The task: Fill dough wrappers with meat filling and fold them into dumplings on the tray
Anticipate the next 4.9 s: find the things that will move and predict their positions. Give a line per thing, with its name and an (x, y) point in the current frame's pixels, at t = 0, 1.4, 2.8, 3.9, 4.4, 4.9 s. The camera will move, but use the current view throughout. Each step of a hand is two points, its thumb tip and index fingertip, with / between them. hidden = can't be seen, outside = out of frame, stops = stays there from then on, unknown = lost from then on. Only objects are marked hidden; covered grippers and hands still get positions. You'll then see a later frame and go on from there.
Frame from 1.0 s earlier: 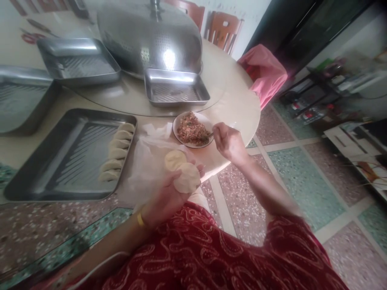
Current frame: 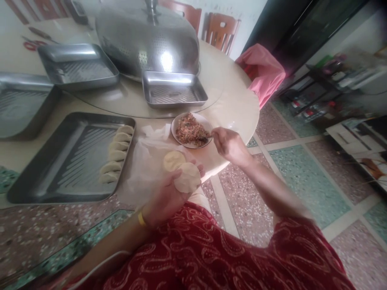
metal spoon: (209, 136) (205, 147) (204, 167) (211, 136) (211, 145) (207, 157)
round dumpling wrapper: (187, 178) (182, 165) stops
left hand: (184, 169)/(195, 160) (171, 153)/(187, 150) (173, 156)/(188, 154) (173, 156)/(189, 156) (174, 154)/(190, 152) (171, 154)/(191, 152)
right hand: (213, 133)/(211, 138) (223, 130)/(220, 139) (241, 169)/(231, 170) (222, 127)/(219, 133) (237, 136)/(230, 140) (243, 161)/(234, 161)

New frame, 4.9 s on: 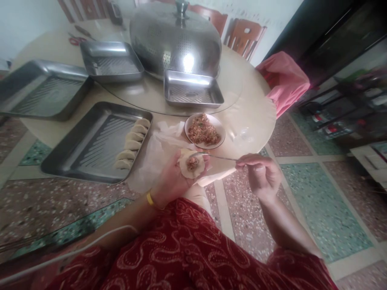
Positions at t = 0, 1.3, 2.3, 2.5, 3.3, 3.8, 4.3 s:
metal spoon: (218, 158) (230, 144) stops
round dumpling wrapper: (192, 164) hidden (210, 173) (211, 176) (206, 171) (204, 163) (205, 163)
right hand: (256, 166)/(246, 165) (257, 137)/(249, 135) (254, 163)/(224, 149) (238, 170)/(208, 160) (231, 178)/(216, 153) (230, 190)/(225, 165) (227, 192)/(223, 166)

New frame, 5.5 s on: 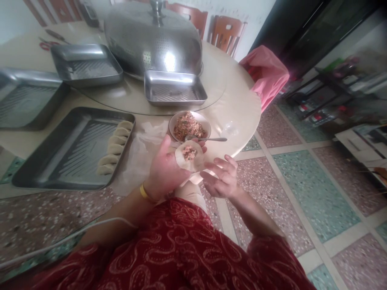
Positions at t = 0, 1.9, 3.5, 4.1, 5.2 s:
round dumpling wrapper: (189, 155) (193, 151) hidden (184, 150) (195, 172)
right hand: (201, 180)/(195, 178) (187, 191)/(182, 169) (198, 171)/(179, 166) (191, 189)/(181, 183) (197, 179)/(194, 182)

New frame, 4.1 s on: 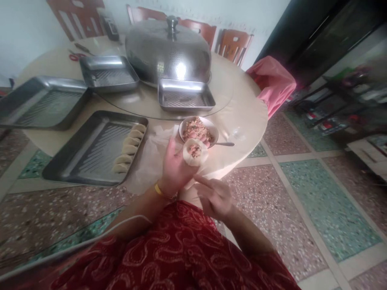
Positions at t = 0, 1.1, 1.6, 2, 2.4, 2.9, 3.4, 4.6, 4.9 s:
round dumpling wrapper: (195, 152) (205, 174) (211, 174) (208, 172) (207, 173) (208, 173) (200, 174) (195, 172) (195, 172)
left hand: (174, 137)/(197, 134) (205, 163)/(215, 158) (212, 178)/(220, 166) (208, 172)/(214, 158) (206, 169)/(215, 158) (203, 170)/(210, 159) (196, 170)/(196, 170) (190, 167)/(192, 168) (189, 169)/(191, 170)
right hand: (200, 190)/(193, 183) (207, 180)/(204, 183) (208, 177)/(215, 165) (206, 175)/(203, 166) (207, 174)/(204, 171) (212, 174)/(209, 173) (206, 172)/(203, 168) (198, 174)/(199, 172) (199, 174)/(197, 168)

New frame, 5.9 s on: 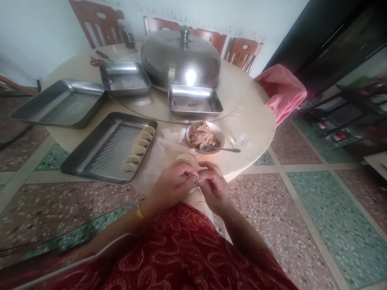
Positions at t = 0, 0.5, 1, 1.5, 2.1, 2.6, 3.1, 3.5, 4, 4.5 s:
round dumpling wrapper: (197, 180) (201, 176) (199, 175) (194, 174) (194, 174) (192, 174) stops
left hand: (195, 175)/(196, 178) (198, 178)/(201, 176) (192, 175)/(191, 176) (189, 170)/(189, 174) (188, 173)/(193, 170) (185, 174)/(186, 176) (186, 173)/(184, 177) (186, 173)/(186, 175) (185, 173)/(188, 173) (182, 172)/(182, 174)
right hand: (199, 181)/(197, 180) (201, 178)/(200, 170) (207, 172)/(201, 169) (199, 176)/(193, 172) (199, 175)/(194, 171) (199, 174)/(192, 169) (194, 176)/(187, 174) (193, 176)/(186, 171) (193, 175)/(186, 168) (193, 175)/(188, 171)

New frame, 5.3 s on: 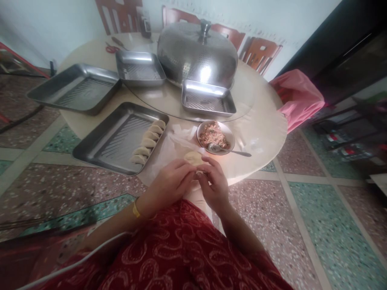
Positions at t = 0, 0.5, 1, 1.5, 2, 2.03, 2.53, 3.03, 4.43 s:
round dumpling wrapper: (198, 172) (199, 171) (202, 170) (201, 170) (202, 171) (202, 171) (195, 167) (197, 160) (203, 168)
left hand: (193, 173)/(198, 174) (193, 172)/(193, 172) (196, 176)/(194, 180) (195, 171)/(195, 173) (196, 173)/(198, 169) (196, 172)/(198, 169) (198, 174)/(196, 154) (197, 158)/(198, 154) (200, 164)/(197, 162)
right hand: (200, 173)/(196, 168) (203, 171)/(198, 168) (204, 170)/(200, 168) (203, 171)/(199, 168) (201, 174)/(199, 165) (201, 174)/(199, 165) (201, 171)/(198, 162) (199, 168)/(203, 142) (211, 166)/(212, 160)

